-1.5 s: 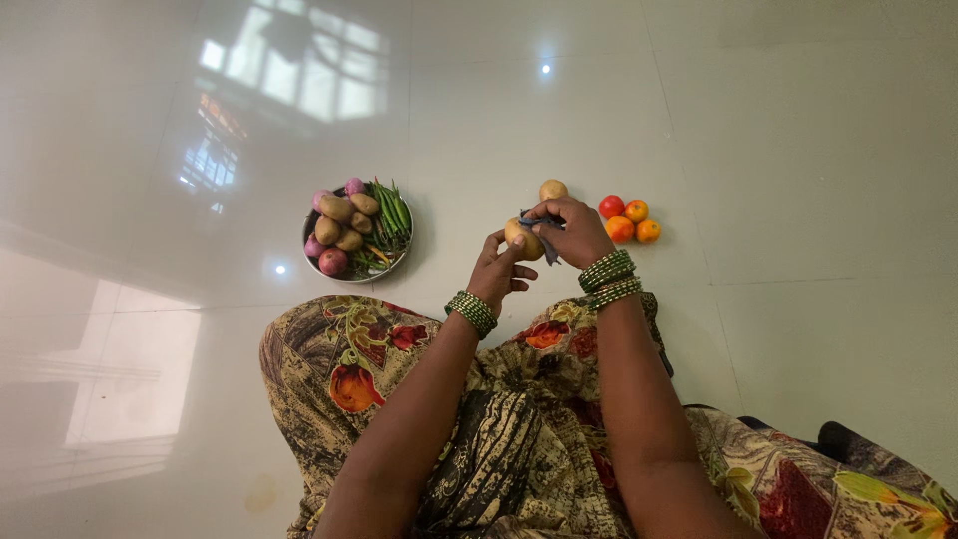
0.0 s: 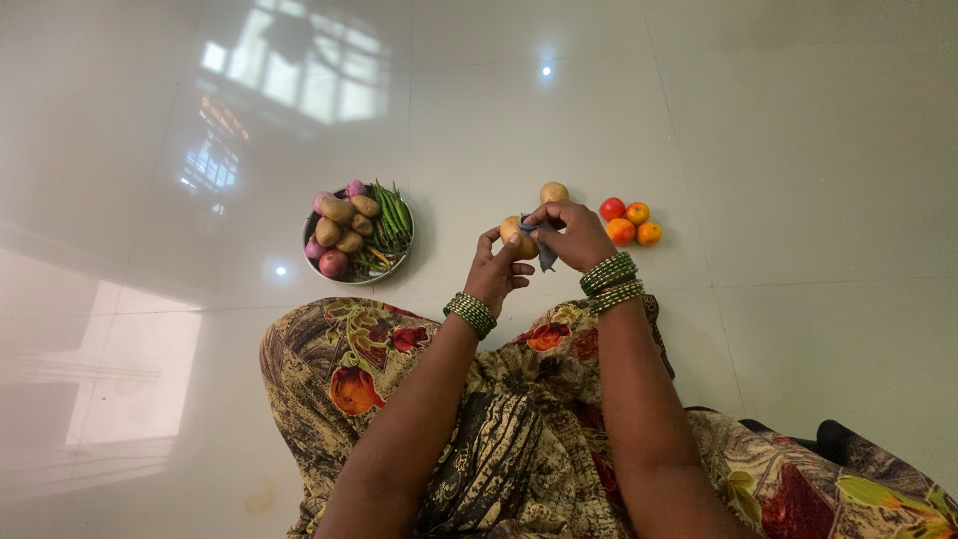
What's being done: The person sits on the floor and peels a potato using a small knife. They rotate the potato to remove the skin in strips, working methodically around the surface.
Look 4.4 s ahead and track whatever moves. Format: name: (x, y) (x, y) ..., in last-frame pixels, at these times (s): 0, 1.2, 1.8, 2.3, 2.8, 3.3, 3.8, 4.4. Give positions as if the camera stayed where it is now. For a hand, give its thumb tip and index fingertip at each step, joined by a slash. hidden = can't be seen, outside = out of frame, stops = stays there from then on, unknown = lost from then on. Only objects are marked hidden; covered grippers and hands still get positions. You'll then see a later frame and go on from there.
left hand: (516, 234)/(509, 228) (510, 235)/(503, 225) (522, 241)/(510, 224) (535, 249)/(524, 228) (514, 238)/(504, 227) (520, 240)/(507, 227) (534, 248)/(521, 228) (519, 240)/(503, 225)
right hand: (535, 234)/(530, 225) (533, 232)/(526, 222) (533, 226)/(525, 217) (546, 220)/(536, 217) (529, 235)/(518, 227) (538, 231)/(524, 223) (551, 221)/(536, 214) (536, 236)/(520, 226)

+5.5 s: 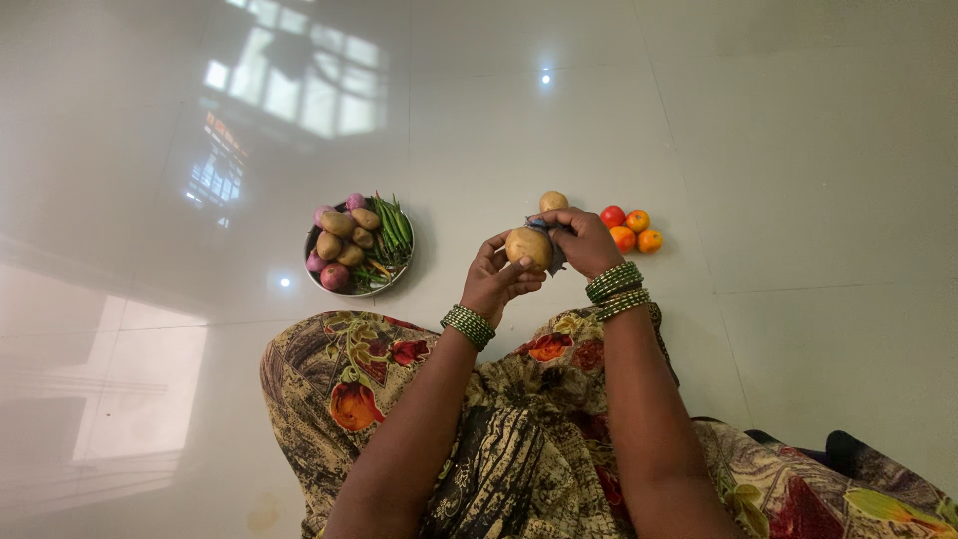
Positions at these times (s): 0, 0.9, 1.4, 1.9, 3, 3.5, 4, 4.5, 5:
small blue-grey cloth: (546, 232) (548, 236) (531, 250) (536, 241) (537, 232) (527, 246) (538, 234) (541, 233) (525, 239)
right hand: (550, 231)/(534, 222) (547, 232)/(538, 222) (523, 252)/(511, 241) (532, 240)/(520, 228) (538, 236)/(525, 222) (525, 250)/(514, 239) (535, 230)/(523, 222) (538, 229)/(527, 221) (519, 245)/(509, 234)

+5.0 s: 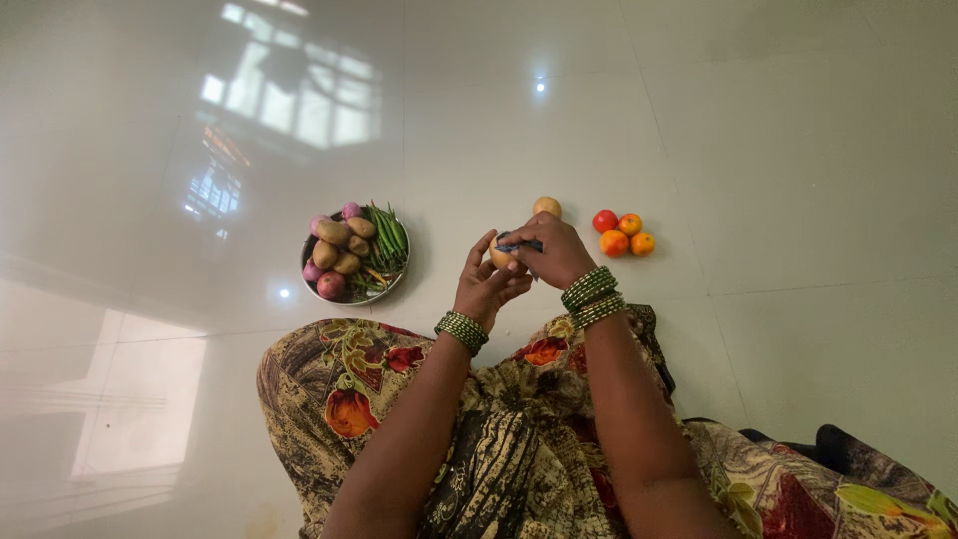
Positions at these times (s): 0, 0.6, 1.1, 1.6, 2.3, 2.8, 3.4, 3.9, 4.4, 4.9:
right hand: (514, 252)/(504, 241) (519, 245)/(511, 237) (527, 238)/(517, 230) (535, 234)/(523, 230) (513, 251)/(500, 240) (519, 243)/(505, 232) (532, 229)/(520, 222) (519, 241)/(504, 230) (505, 252)/(498, 243) (520, 235)/(508, 225)

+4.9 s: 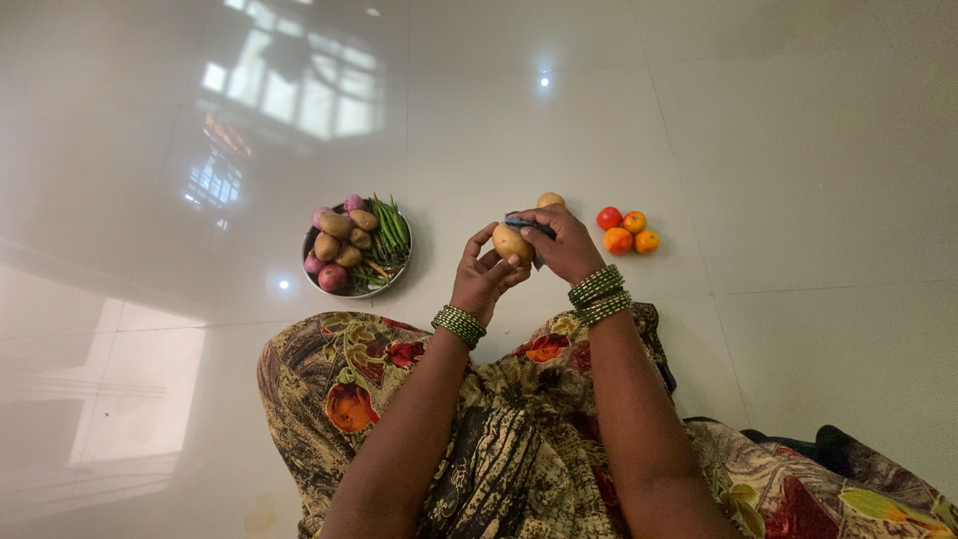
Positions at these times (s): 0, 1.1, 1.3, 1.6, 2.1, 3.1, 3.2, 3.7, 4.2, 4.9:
light brown potato: (512, 244) (495, 236) (496, 238) (506, 240) (523, 248) (517, 251) (515, 251) (510, 247) (518, 251) (526, 261)
small blue-grey cloth: (525, 228) (507, 240) (507, 239) (513, 231) (524, 221) (517, 239) (515, 241) (516, 247) (516, 239) (519, 239)
left hand: (516, 259)/(497, 226) (504, 252)/(481, 226) (507, 253)/(484, 227) (511, 255)/(491, 228) (525, 266)/(509, 228) (524, 265)/(507, 233) (522, 264)/(505, 232) (517, 260)/(499, 232) (526, 266)/(508, 231) (534, 275)/(518, 237)
right hand: (523, 231)/(512, 219) (511, 243)/(495, 235) (513, 242)/(497, 235) (520, 237)/(506, 228) (534, 227)/(522, 222) (524, 238)/(512, 237) (521, 240)/(510, 239) (516, 248)/(510, 246) (523, 239)/(513, 236) (530, 237)/(520, 238)

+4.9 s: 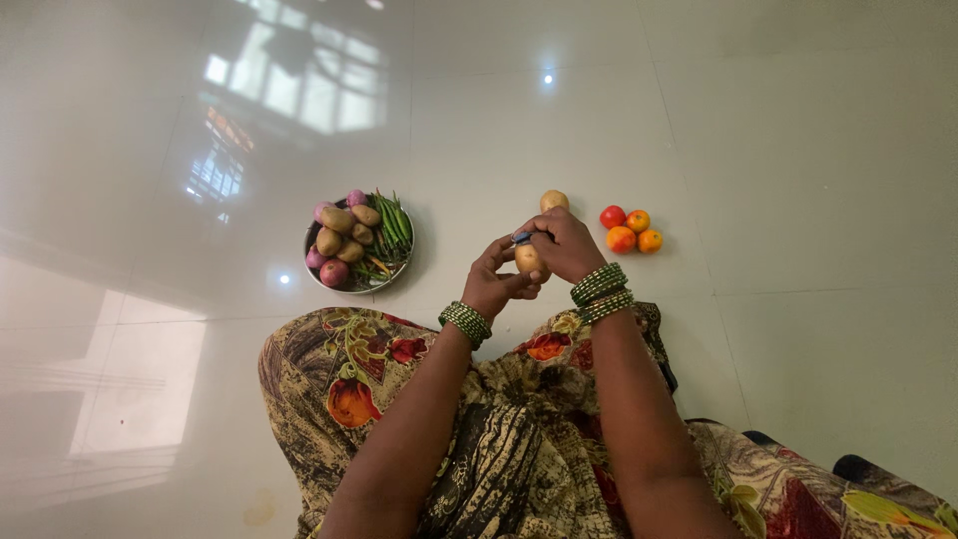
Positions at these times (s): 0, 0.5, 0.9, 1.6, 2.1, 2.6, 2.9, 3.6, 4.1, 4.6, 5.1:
light brown potato: (530, 259) (517, 254) (507, 246) (507, 241) (515, 246) (523, 251) (525, 252) (517, 251) (505, 244) (509, 244) (517, 249)
left hand: (537, 273)/(522, 235) (524, 267)/(510, 233) (511, 258)/(495, 233) (515, 253)/(493, 225) (522, 259)/(502, 225) (529, 266)/(512, 226) (531, 268)/(514, 229) (525, 263)/(508, 232) (509, 255)/(494, 231) (517, 254)/(498, 226) (526, 261)/(507, 226)
right hand: (534, 235)/(524, 236) (521, 244)/(512, 244) (516, 249)/(505, 247) (520, 239)/(508, 231) (526, 233)/(514, 223) (530, 226)/(521, 223) (532, 227)/(523, 226) (520, 236)/(511, 233) (512, 252)/(503, 244) (517, 240)/(508, 237) (523, 238)/(514, 232)

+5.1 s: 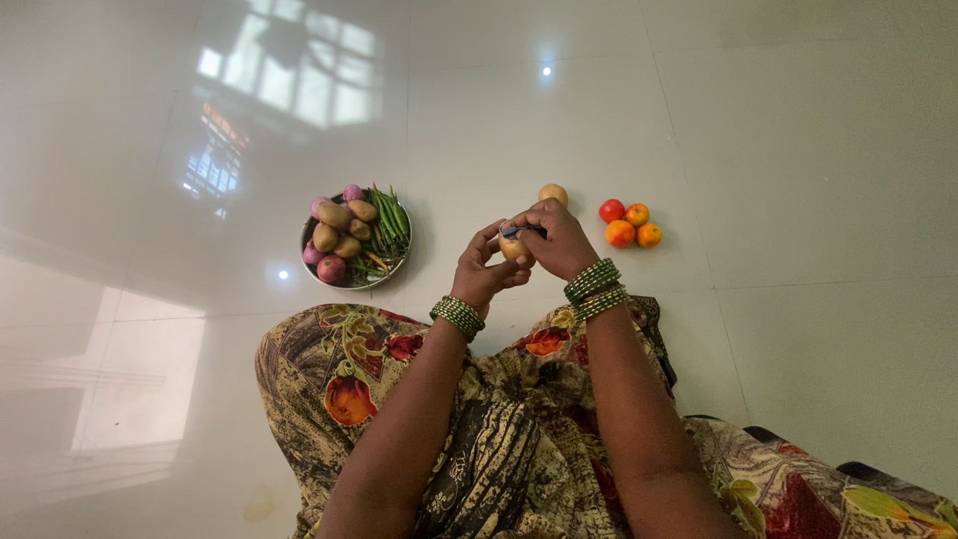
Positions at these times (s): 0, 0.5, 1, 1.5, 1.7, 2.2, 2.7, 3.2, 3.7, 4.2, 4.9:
light brown potato: (515, 246) (526, 250) (529, 249) (517, 246) (513, 244) (493, 238) (506, 242) (524, 249) (521, 244) (508, 236) (496, 233)
left hand: (524, 257)/(505, 222) (531, 266)/(515, 226) (532, 265)/(518, 227) (524, 257)/(508, 227) (521, 256)/(503, 230) (496, 247)/(485, 230) (514, 251)/(496, 225) (529, 264)/(514, 227) (526, 259)/(511, 223) (510, 247)/(494, 221) (503, 242)/(486, 223)
right hand: (522, 234)/(512, 228) (529, 225)/(520, 225) (534, 215)/(524, 222) (520, 219)/(515, 219) (518, 224)/(511, 222) (505, 243)/(496, 239) (519, 233)/(508, 229) (529, 222)/(517, 223) (534, 217)/(521, 217) (537, 227)/(517, 211) (516, 242)/(508, 230)

